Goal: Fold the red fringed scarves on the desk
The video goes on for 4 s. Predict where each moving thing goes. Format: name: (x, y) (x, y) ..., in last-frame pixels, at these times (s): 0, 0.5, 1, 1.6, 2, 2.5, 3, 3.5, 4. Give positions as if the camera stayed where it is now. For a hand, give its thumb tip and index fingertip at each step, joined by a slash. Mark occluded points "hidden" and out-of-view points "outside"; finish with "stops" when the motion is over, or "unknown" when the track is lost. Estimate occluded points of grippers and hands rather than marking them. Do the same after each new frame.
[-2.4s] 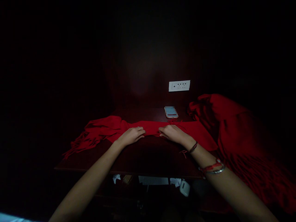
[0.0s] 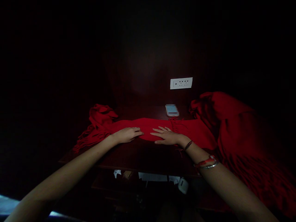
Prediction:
left hand: (136, 136)/(144, 134) (139, 132)/(142, 130) (139, 134)/(141, 132) (139, 134)/(140, 133) (146, 130)/(148, 125) (144, 136)/(145, 133) (142, 132)/(142, 133) (142, 127)/(145, 128) (147, 126)/(151, 122)
right hand: (156, 144)/(151, 134) (155, 137)/(153, 134) (157, 132)/(158, 134) (155, 135)/(155, 136) (154, 137)/(154, 138) (154, 132)/(154, 134) (155, 132)/(156, 133) (154, 139)/(154, 140) (154, 139)/(154, 140)

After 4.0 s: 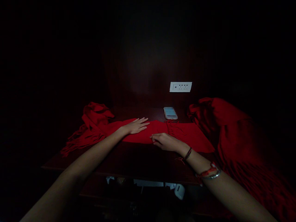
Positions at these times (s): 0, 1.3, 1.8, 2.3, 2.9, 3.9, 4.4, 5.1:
red fringed scarf: (140, 134) (137, 132) (138, 133) (139, 134) (132, 133) (136, 126) stops
left hand: (145, 129)/(149, 124) (144, 135)/(146, 127) unknown
right hand: (154, 143)/(154, 144) (198, 135)/(198, 135) unknown

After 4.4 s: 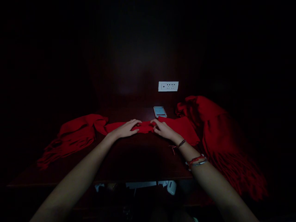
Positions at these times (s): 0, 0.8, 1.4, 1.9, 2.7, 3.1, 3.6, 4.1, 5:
red fringed scarf: (127, 126) (127, 126) (127, 126) (125, 127) (130, 127) (133, 128) (127, 128) (129, 135) (131, 131)
left hand: (137, 130)/(143, 124) (141, 128)/(144, 130) (145, 130)/(146, 130) (145, 137)/(145, 132) (134, 130)/(137, 127) (132, 127)/(134, 129) (93, 121)/(97, 118) (118, 147)/(127, 137) (127, 138)/(129, 136)
right hand: (155, 130)/(150, 124) (154, 130)/(151, 127) (154, 135)/(153, 132) (155, 134)/(154, 134) (161, 125)/(159, 127) (160, 127)/(158, 128) (159, 128)/(158, 130) (157, 135)/(154, 135) (156, 131)/(154, 132)

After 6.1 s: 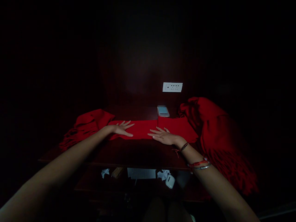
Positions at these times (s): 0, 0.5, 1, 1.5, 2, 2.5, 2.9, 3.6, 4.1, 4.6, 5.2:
red fringed scarf: (134, 129) (135, 127) (131, 121) (129, 119) (130, 119) (130, 119) (129, 120) (129, 122) (132, 115) (131, 120) (132, 119)
left hand: (131, 136)/(133, 124) (134, 134)/(137, 126) (138, 130)/(143, 125) (141, 127)/(141, 127) (135, 126)/(138, 129) (137, 127)/(137, 129) (136, 130)/(138, 131) (137, 129)/(140, 124) (129, 117)/(135, 114) (130, 119)/(131, 119) (134, 121)/(134, 123)
right hand: (153, 139)/(148, 134) (156, 134)/(151, 130) (150, 135)/(148, 128) (150, 131)/(146, 124) (153, 128)/(153, 129) (154, 128)/(153, 129) (153, 131)/(153, 132) (153, 130)/(153, 131) (158, 119)/(155, 118) (157, 123)/(155, 123) (156, 129)/(154, 130)

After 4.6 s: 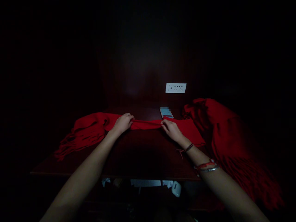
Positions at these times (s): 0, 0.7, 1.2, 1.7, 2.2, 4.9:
red fringed scarf: (135, 124) (135, 123) (134, 131) (134, 128) stops
left hand: (133, 123)/(134, 123) (138, 125)/(138, 127) (140, 130)/(141, 125) (135, 137)/(135, 125) (139, 141)/(150, 135) (148, 130)/(146, 124)
right hand: (162, 127)/(160, 126) (161, 133)/(159, 134) (164, 137)/(159, 139) (158, 144)/(153, 134) (164, 140)/(159, 128) (186, 104)/(183, 100)

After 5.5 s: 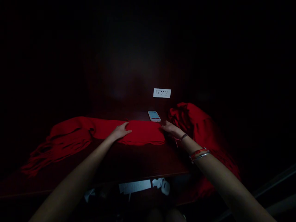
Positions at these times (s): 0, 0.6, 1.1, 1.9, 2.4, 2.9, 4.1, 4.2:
red fringed scarf: (110, 129) (107, 128) (109, 128) (111, 128) (107, 129) (112, 132) (115, 133) (115, 134)
left hand: (131, 130)/(129, 124) (134, 129)/(134, 123) (153, 144)/(155, 143) (147, 136)/(149, 135) (134, 130)/(128, 124) (143, 137)/(141, 131) (131, 135)/(124, 128) (134, 133)/(125, 126)
right hand: (159, 126)/(161, 123) (161, 128)/(162, 124) (157, 127)/(157, 126) (160, 124)/(160, 121) (153, 134)/(157, 122) (167, 132)/(166, 126) (153, 138)/(154, 131) (152, 136)/(153, 128)

